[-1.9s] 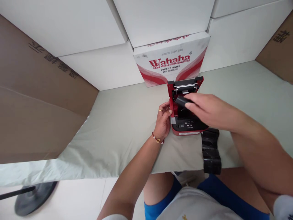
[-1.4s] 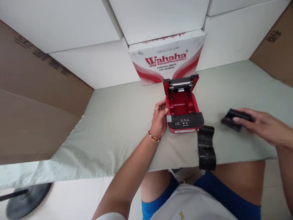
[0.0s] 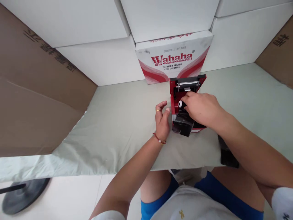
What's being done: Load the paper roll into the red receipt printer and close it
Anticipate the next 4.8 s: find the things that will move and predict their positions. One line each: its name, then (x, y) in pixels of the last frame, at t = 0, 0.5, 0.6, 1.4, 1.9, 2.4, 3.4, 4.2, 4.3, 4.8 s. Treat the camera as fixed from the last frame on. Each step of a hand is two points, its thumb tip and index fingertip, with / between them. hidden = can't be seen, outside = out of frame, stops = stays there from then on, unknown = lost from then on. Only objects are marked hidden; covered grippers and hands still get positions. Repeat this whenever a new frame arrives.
red and black receipt printer lid: (188, 84) (188, 84) (188, 84) (185, 85) (186, 99) (187, 99) (186, 84) stops
left hand: (168, 107)/(167, 103) (184, 135)/(190, 122) (184, 133)/(191, 124) (191, 130)/(201, 125) (192, 129)/(195, 129) (182, 130)/(184, 117) (174, 119)/(163, 91) (172, 108)/(169, 97) stops
right hand: (187, 105)/(183, 105) (182, 102)/(180, 105) (181, 103)/(179, 103) (200, 76)/(190, 75) (204, 109)/(193, 110) (203, 113)/(196, 110) (202, 132)/(196, 126) (189, 106)/(186, 111) (185, 104)/(182, 108) (184, 105)/(185, 104)

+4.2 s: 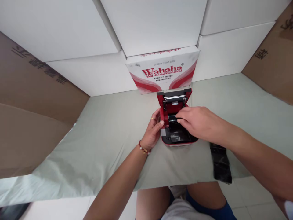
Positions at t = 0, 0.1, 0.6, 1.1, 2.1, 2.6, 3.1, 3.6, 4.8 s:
thin black paper roll: (220, 139) (220, 139) (220, 139) (216, 136) (204, 125) (176, 114) (176, 119) stops
thick black paper roll: (176, 118) (175, 117) (175, 115) (208, 131) (198, 140) stops
red and black receipt printer lid: (174, 98) (174, 98) (174, 98) (174, 98) (174, 98) (174, 98) (174, 98) (176, 104) (176, 113)
left hand: (163, 120)/(162, 108) (164, 120)/(162, 108) (164, 120)/(163, 108) (164, 120)/(162, 108) (149, 119)/(151, 113) (178, 145)/(178, 135) (181, 146)/(184, 137) (181, 144)/(188, 142) (159, 128)/(164, 117)
right hand: (180, 119)/(177, 123) (177, 116)/(175, 119) (176, 116)/(177, 115) (205, 130)/(204, 130) (210, 135)/(200, 127) (179, 113)/(175, 110) (182, 103)/(182, 107) (192, 97)/(184, 93) (194, 125)/(184, 121)

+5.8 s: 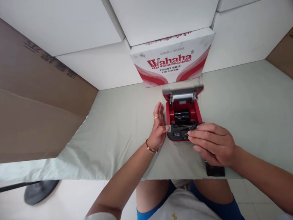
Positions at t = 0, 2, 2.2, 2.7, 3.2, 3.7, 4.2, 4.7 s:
thick black paper roll: hidden hidden (205, 126) (180, 111) (177, 114) (177, 114) hidden hidden
red and black receipt printer lid: (183, 95) (181, 91) (181, 91) (181, 91) (181, 91) (180, 104) (182, 107) (183, 106)
left hand: (168, 126)/(159, 103) (168, 117)/(169, 108) (167, 116)/(165, 106) (177, 143)/(177, 129) (183, 144)/(191, 139) (184, 143)/(192, 145) (166, 134)/(167, 117) (166, 125)/(162, 113)

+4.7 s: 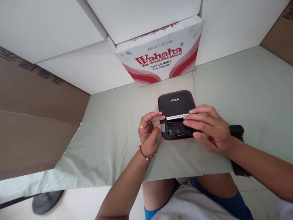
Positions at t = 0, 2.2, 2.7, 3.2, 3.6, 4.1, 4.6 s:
thin black paper roll: (236, 130) (236, 130) (232, 137) (199, 116) (175, 109) (173, 113) (173, 113)
thick black paper roll: hidden (211, 132) (205, 136) stops
red and black receipt printer lid: (177, 105) (174, 89) (174, 89) (174, 89) (174, 89) (174, 89) (173, 98)
left hand: (162, 126)/(156, 114) (162, 117)/(165, 108) (162, 116)/(165, 108) (162, 117)/(158, 104) (162, 117)/(161, 107) (178, 142)/(181, 135) (176, 144)/(185, 139)
right hand: (193, 134)/(184, 127) (218, 127)/(214, 122) (231, 140)/(226, 131) (192, 115)/(186, 109) (180, 109)/(177, 106) (175, 102)/(175, 107) (187, 88)/(178, 90)

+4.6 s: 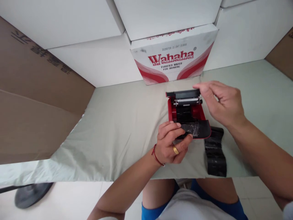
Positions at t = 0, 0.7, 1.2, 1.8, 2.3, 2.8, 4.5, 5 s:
thin black paper roll: (184, 112) hidden hidden hidden hidden (183, 113) (243, 132) (243, 132)
red and black receipt printer lid: (184, 98) (185, 107) (186, 106) (186, 107) (187, 104) (186, 89) stops
left hand: (183, 142)/(192, 139) (185, 141)/(193, 137) (166, 123)/(170, 112) (169, 123)/(164, 98) (172, 122)/(162, 97) (170, 116)/(171, 104) stops
right hand: (201, 89)/(190, 90) (199, 122)/(188, 115) (199, 121)/(189, 116) (200, 138)/(192, 135) (196, 137)/(190, 138) (188, 110)/(187, 111) (229, 126)/(221, 122) (213, 133)/(206, 129)

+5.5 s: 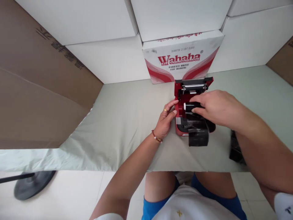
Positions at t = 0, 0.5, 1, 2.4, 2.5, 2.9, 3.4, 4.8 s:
thick black paper roll: (193, 107) (188, 103) (188, 109) hidden hidden hidden (187, 109) (228, 122)
red and black receipt printer lid: (193, 86) (193, 86) (192, 86) (192, 103) (192, 103) (194, 99) (194, 87) (194, 87)
left hand: (177, 111)/(177, 101) (183, 127)/(184, 116) (192, 137)/(202, 136) (178, 120)/(170, 103) (179, 121)/(168, 98) (181, 120)/(169, 95) (177, 112)/(179, 103) (178, 113)/(176, 99)
right hand: (192, 108)/(187, 105) (191, 105)/(189, 107) (209, 74)/(202, 75) (212, 135)/(199, 130) (214, 135)/(199, 130) (206, 136)/(198, 130) (193, 106)/(191, 110) (226, 120)/(221, 121)

